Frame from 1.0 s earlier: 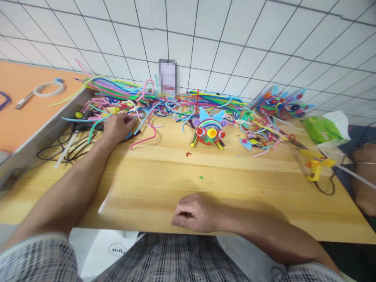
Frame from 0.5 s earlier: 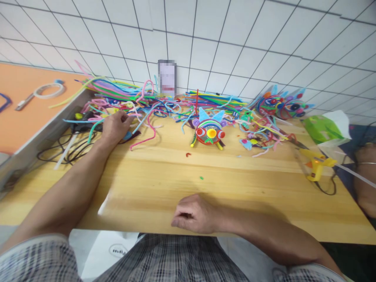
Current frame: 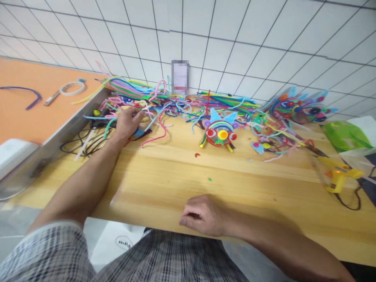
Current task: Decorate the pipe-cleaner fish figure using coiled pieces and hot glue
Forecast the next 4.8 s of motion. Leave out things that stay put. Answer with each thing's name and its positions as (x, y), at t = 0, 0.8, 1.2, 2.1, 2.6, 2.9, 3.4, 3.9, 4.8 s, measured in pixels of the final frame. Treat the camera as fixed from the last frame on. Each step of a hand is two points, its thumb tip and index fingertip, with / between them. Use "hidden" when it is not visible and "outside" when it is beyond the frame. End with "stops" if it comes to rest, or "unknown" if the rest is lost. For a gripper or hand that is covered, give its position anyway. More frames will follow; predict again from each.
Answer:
left hand: (142, 112)/(141, 114) (129, 97)/(130, 102) (146, 115)/(143, 108) (161, 131)/(157, 132) (161, 132)/(158, 132) (160, 133)/(158, 133) (161, 134)/(158, 134) (161, 134)/(158, 133) (115, 96)/(117, 99)

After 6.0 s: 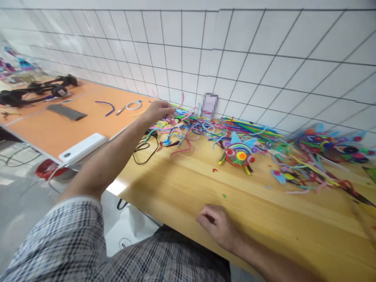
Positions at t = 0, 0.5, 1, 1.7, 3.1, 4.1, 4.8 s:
red and blue pipe-cleaner coil: hidden hidden hidden hidden hidden (215, 150) (215, 178)
light pink pipe cleaner: (182, 101) (212, 173) (216, 175) (218, 169) (221, 125) hidden hidden
left hand: (174, 112)/(172, 115) (210, 172)/(209, 175) (210, 174)/(204, 176) (203, 165)/(197, 169) (210, 124)/(212, 123) (218, 156)/(210, 152) (217, 183)/(213, 181)
right hand: (196, 212)/(199, 223) (217, 180)/(210, 182) (222, 177)/(217, 181) (234, 175)/(230, 181) (222, 180)/(217, 185) (222, 180)/(221, 172) (218, 182)/(214, 177)

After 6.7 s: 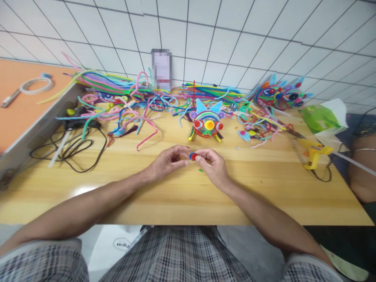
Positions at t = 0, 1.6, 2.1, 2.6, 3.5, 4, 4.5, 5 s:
yellow hot glue gun: (315, 153) (315, 153) (319, 152) (290, 151) (224, 149) (218, 154) (218, 155) (216, 158)
red and blue pipe-cleaner coil: (193, 157) (192, 164) (194, 164) (195, 164) (195, 160) (195, 159) (196, 161) (198, 163)
left hand: (190, 162)/(191, 152) (191, 164)/(194, 164) (191, 167)/(192, 167) (190, 170)/(194, 167) (195, 186)/(199, 164) (195, 187)/(198, 163) (195, 187)/(201, 164) (194, 188)/(201, 167)

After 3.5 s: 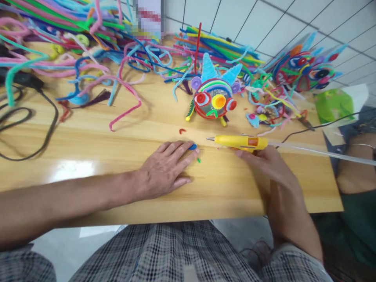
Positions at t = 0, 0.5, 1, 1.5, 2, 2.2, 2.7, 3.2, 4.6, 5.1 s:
yellow hot glue gun: (242, 143) (232, 148) (233, 151) (228, 155) (226, 154) (224, 155) (220, 156) (217, 157) (275, 155) (317, 158)
right hand: (232, 153)/(230, 148) (226, 155)/(227, 154) (227, 156)/(227, 154) (226, 159)/(226, 158) (226, 159)/(226, 158) (225, 159)/(226, 159) (224, 159)/(227, 161) (224, 159)/(229, 162) (253, 155)/(250, 151) unknown

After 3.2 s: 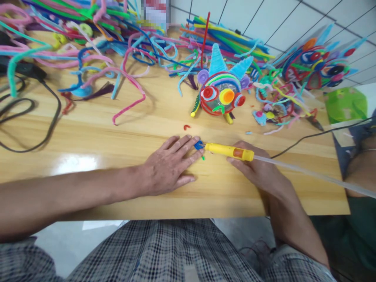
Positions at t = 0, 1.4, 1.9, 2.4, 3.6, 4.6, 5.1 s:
yellow hot glue gun: (230, 153) (284, 145) (320, 153) (342, 157) stops
left hand: (193, 177)/(202, 151) (193, 175)/(202, 152) (192, 172)/(202, 152) (194, 174)/(203, 152) (193, 165)/(195, 157) (191, 151)/(193, 148) (193, 150)/(189, 146)
right hand: (230, 157)/(235, 160) (262, 153)/(258, 149) unknown

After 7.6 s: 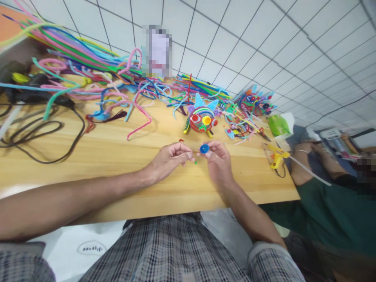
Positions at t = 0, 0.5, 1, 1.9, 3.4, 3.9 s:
red and blue pipe-cleaner coil: (204, 148) (219, 109) (212, 111) (207, 113) stops
left hand: (194, 155)/(192, 155) (188, 142)/(185, 142) (204, 127)/(203, 110) (203, 128)/(205, 112) stops
right hand: (205, 150)/(209, 147) (223, 112)/(222, 109) (214, 114)/(210, 112) (210, 115)/(206, 114) (216, 113)/(213, 112) (212, 115)/(207, 114)

